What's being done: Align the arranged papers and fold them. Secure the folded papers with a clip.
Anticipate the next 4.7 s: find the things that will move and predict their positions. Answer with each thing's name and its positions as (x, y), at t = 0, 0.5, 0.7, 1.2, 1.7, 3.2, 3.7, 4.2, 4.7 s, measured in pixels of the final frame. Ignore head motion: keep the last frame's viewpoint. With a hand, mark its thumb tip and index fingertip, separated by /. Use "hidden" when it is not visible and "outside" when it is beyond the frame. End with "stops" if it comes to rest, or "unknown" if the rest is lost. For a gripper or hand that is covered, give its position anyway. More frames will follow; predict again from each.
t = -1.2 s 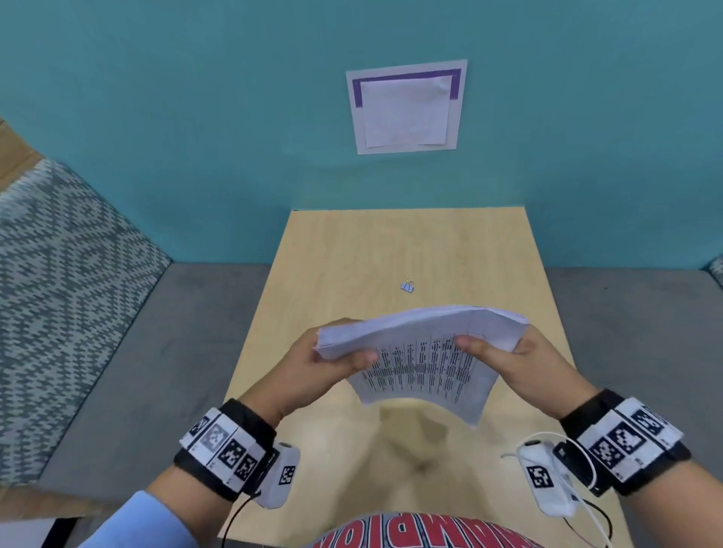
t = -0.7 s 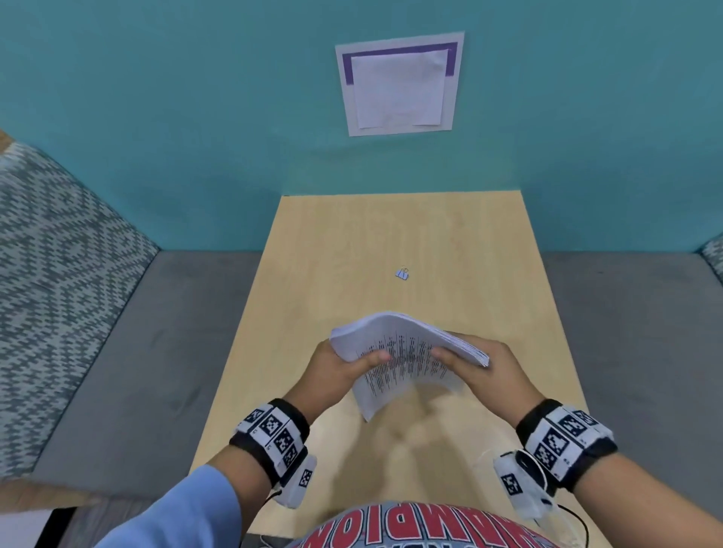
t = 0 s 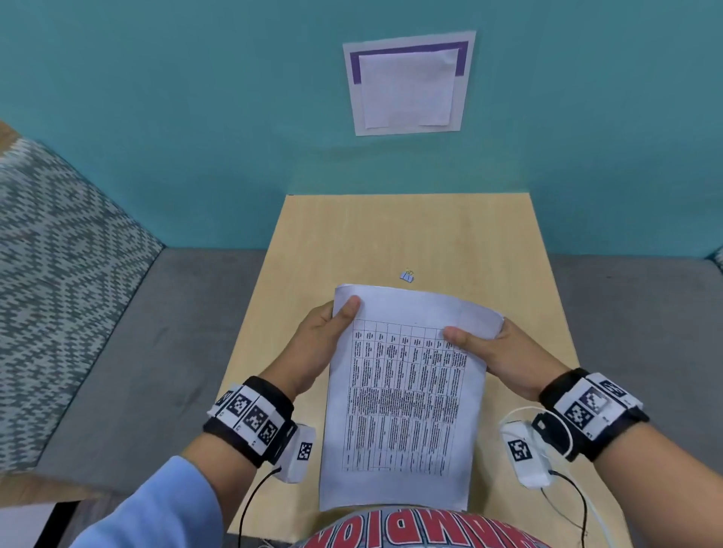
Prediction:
stack of printed papers: (404, 399) (393, 388) (391, 381) (313, 337) (311, 343) (406, 427) (414, 464) (408, 476) (408, 455)
small lavender binder clip: (407, 277) (407, 277) (407, 277) (407, 277) (421, 294) (488, 387) (464, 408) (449, 384) (437, 386)
left hand: (353, 299)/(374, 311) (339, 306)/(346, 309) (340, 325)/(346, 327) (293, 323)/(288, 342) (289, 318)/(297, 321) (368, 373)/(399, 368) (380, 395)/(426, 395) (393, 386)/(407, 379) (382, 386)/(399, 385)
right hand: (449, 331)/(436, 316) (430, 330)/(421, 321) (418, 329)/(415, 325) (408, 270)/(421, 267) (417, 292)/(426, 296) (492, 406)/(485, 389) (477, 430)/(465, 408) (439, 411)/(443, 370) (451, 373)/(425, 389)

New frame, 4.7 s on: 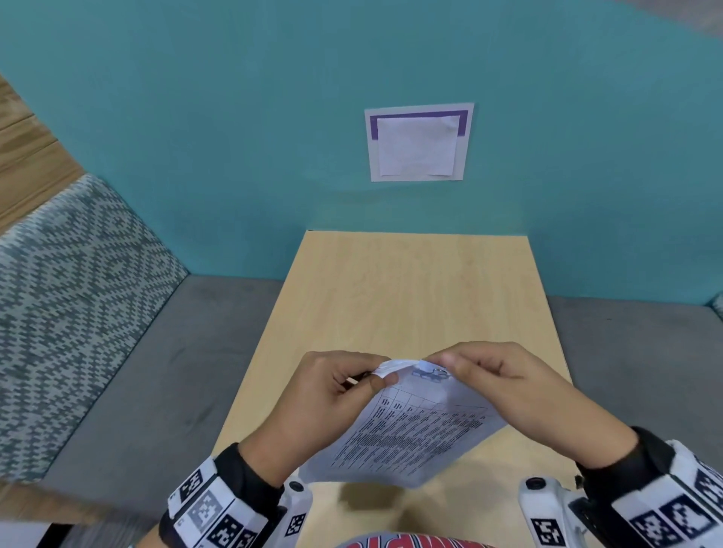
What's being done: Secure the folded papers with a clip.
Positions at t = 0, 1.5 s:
stack of printed papers: (407, 427) (413, 398)
small lavender binder clip: (432, 371) (397, 324)
left hand: (387, 374)/(402, 371) (376, 386)/(377, 375)
right hand: (442, 358)/(422, 373) (452, 403)/(447, 390)

